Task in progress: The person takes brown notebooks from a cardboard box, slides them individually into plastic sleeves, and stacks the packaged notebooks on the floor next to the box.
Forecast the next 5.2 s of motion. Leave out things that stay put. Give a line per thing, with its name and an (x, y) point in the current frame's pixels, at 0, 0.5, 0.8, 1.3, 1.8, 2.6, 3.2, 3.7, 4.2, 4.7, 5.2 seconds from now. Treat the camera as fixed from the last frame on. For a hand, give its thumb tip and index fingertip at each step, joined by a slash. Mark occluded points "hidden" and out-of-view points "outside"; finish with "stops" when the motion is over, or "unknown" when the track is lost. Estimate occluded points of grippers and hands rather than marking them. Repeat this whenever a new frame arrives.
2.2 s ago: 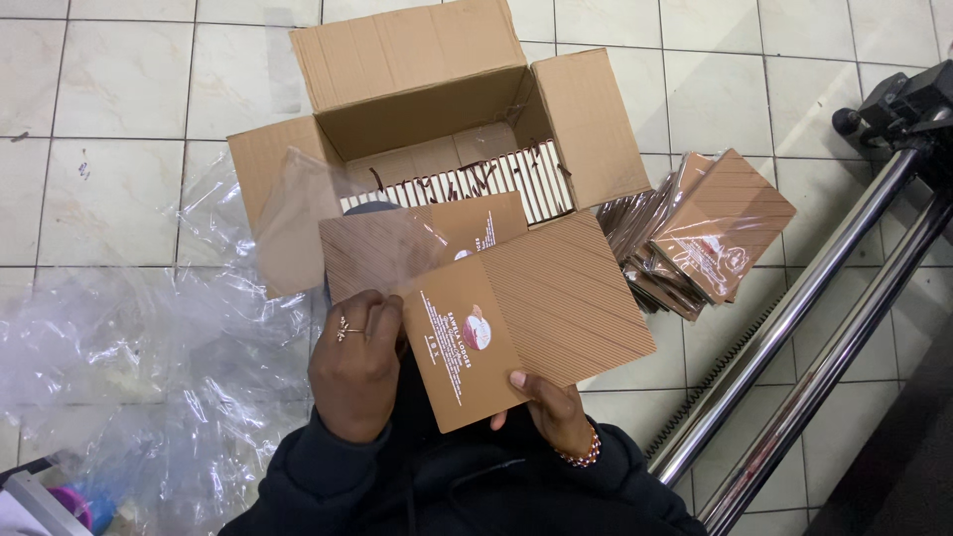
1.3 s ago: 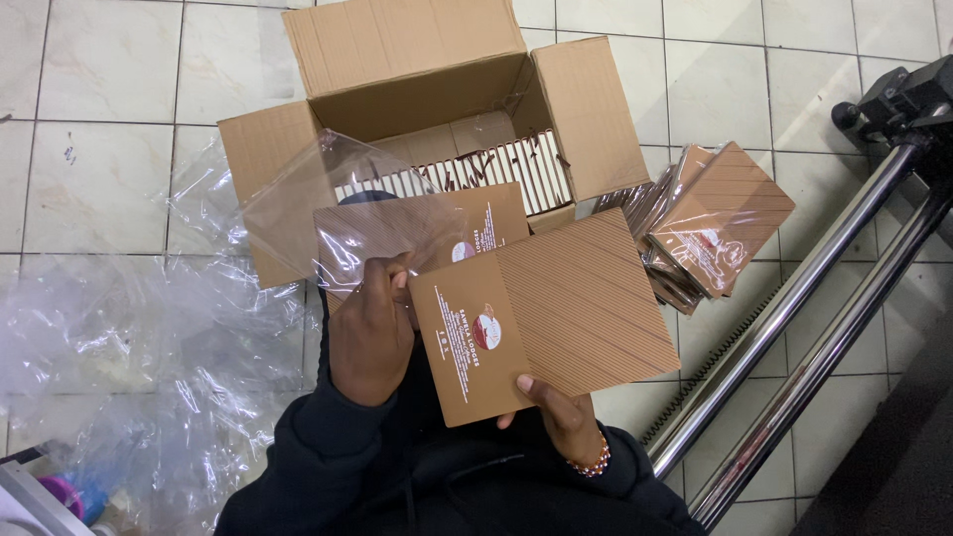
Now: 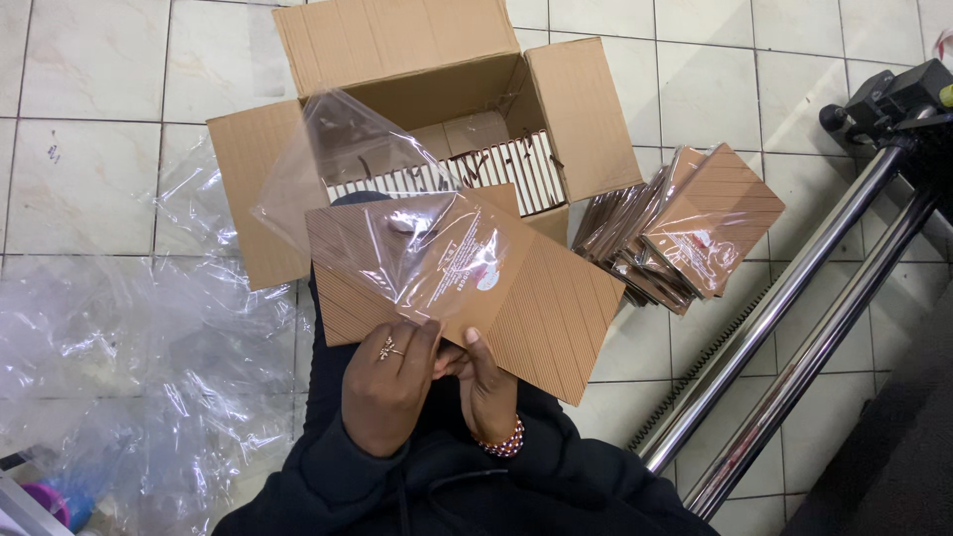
brown notebook with white logo: (514, 293) (481, 289) (483, 286) (481, 287) (464, 285) (445, 279) (431, 284) (427, 288) (419, 286) (424, 280) (407, 284)
clear plastic sleeve: (372, 205) (356, 194) (350, 187) (343, 186) (322, 169) (329, 162) (334, 145) (335, 146) (296, 146) (315, 148) (289, 159)
left hand: (436, 337)/(435, 320) (431, 319)/(423, 317) (413, 301)/(403, 309) (414, 315)/(400, 311) (383, 295)/(382, 298) (371, 309)/(379, 303) (404, 261)/(407, 244) (385, 268)/(395, 256) (420, 301)/(432, 273) (421, 307)/(428, 290) (452, 274)/(458, 258)
right hand: (470, 331)/(446, 338) (444, 333)/(424, 376) (445, 456)/(409, 430) (596, 317)/(593, 309) (521, 358)/(540, 338) (495, 355)/(535, 362) (445, 384)/(506, 418) (448, 388)/(492, 339) (444, 386)/(464, 341) (449, 381)/(483, 323) (435, 395)/(448, 360)

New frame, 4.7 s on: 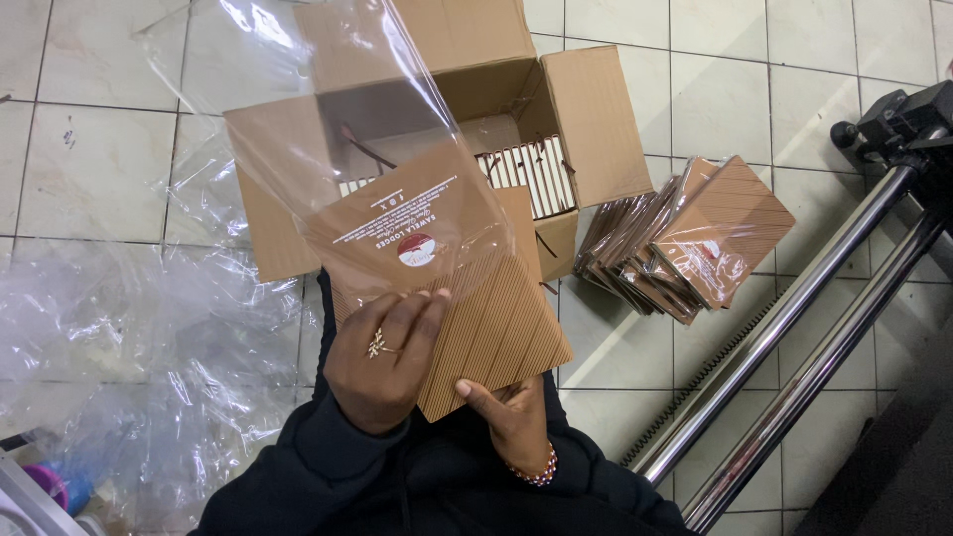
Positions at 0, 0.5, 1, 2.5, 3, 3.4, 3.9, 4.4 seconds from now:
brown notebook with white logo: (436, 280) (419, 284) (454, 268) (421, 267) (432, 259) (456, 247) (422, 268) (409, 271)
clear plastic sleeve: (343, 146) (319, 156) (407, 137) (380, 192) (426, 237) (453, 238) (419, 258) (407, 261)
left hand: (438, 306)/(445, 289) (471, 275)/(477, 259) (433, 306)/(435, 289) (482, 321)/(486, 305) (488, 345)/(492, 326) (506, 359)/(504, 340) (438, 373)/(440, 351) (411, 379)/(424, 381)
right hand: (458, 381)/(493, 326) (442, 395)/(457, 360) (468, 377)/(505, 328) (451, 381)/(459, 350) (466, 379)/(467, 356) (500, 359)/(494, 359) (480, 355)/(464, 340) (419, 371)/(414, 345)

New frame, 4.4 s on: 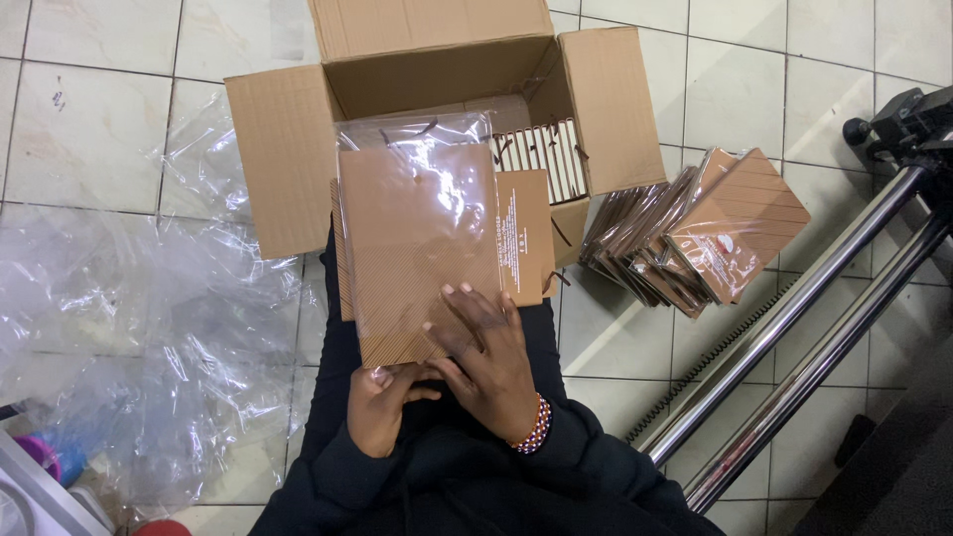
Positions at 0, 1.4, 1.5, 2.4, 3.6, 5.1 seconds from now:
brown notebook with white logo: (421, 250) (420, 226) (421, 227) (419, 221) (346, 309) (745, 222)
clear plastic sleeve: (420, 240) (420, 234) (421, 228) (419, 221) (346, 309) (745, 222)
left hand: (418, 360)/(432, 363) (383, 344)/(382, 333) (388, 339)/(380, 341) (423, 363)/(431, 339) (233, 402)/(189, 347) (343, 282)/(352, 274)
right hand: (431, 354)/(427, 327) (490, 339)/(494, 335) (493, 327)/(498, 325) (495, 293)/(510, 299) (511, 328)/(599, 237) (753, 269)/(776, 269)

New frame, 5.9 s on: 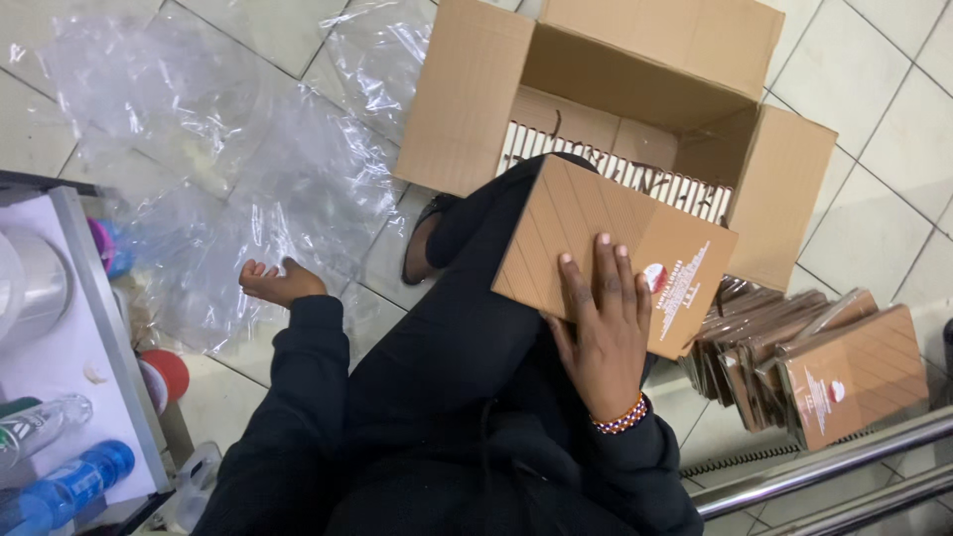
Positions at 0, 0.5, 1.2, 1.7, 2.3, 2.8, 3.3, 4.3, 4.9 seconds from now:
clear plastic sleeve: hidden hidden (225, 240) (146, 126) (540, 279) (612, 323) (630, 358) (581, 387) (609, 393)
left hand: (290, 259)/(254, 262) (366, 239)/(310, 217) (272, 285)/(241, 266) (154, 208)/(173, 193) (446, 285)/(457, 282) (512, 291)/(516, 208) (649, 290)/(668, 272) (563, 353)/(623, 208) (628, 235)/(620, 245)
right hand: (540, 313)/(563, 255) (557, 303)/(577, 253) (557, 298)/(582, 252) (560, 305)/(585, 257) (707, 312)/(793, 225) (706, 311)/(704, 281) (686, 353)/(737, 291) (631, 366)/(635, 369) (629, 380)/(634, 374)

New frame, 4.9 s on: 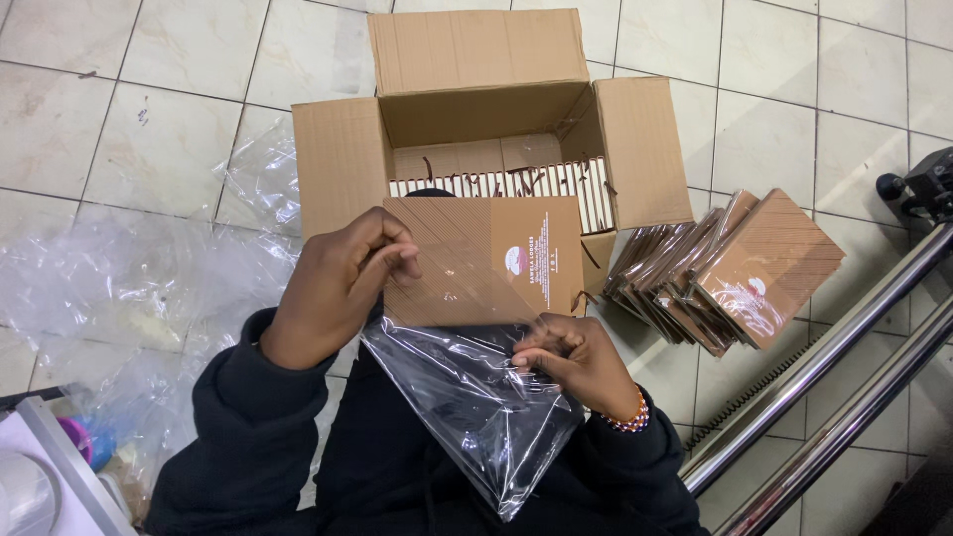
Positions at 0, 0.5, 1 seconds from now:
clear plastic sleeve: (476, 380) (426, 336) (184, 219)
left hand: (413, 244)/(413, 255) (284, 232)/(299, 239) (49, 356)/(94, 313)
right hand: (509, 361)/(513, 354) (516, 332)/(510, 289) (489, 320)/(451, 334)

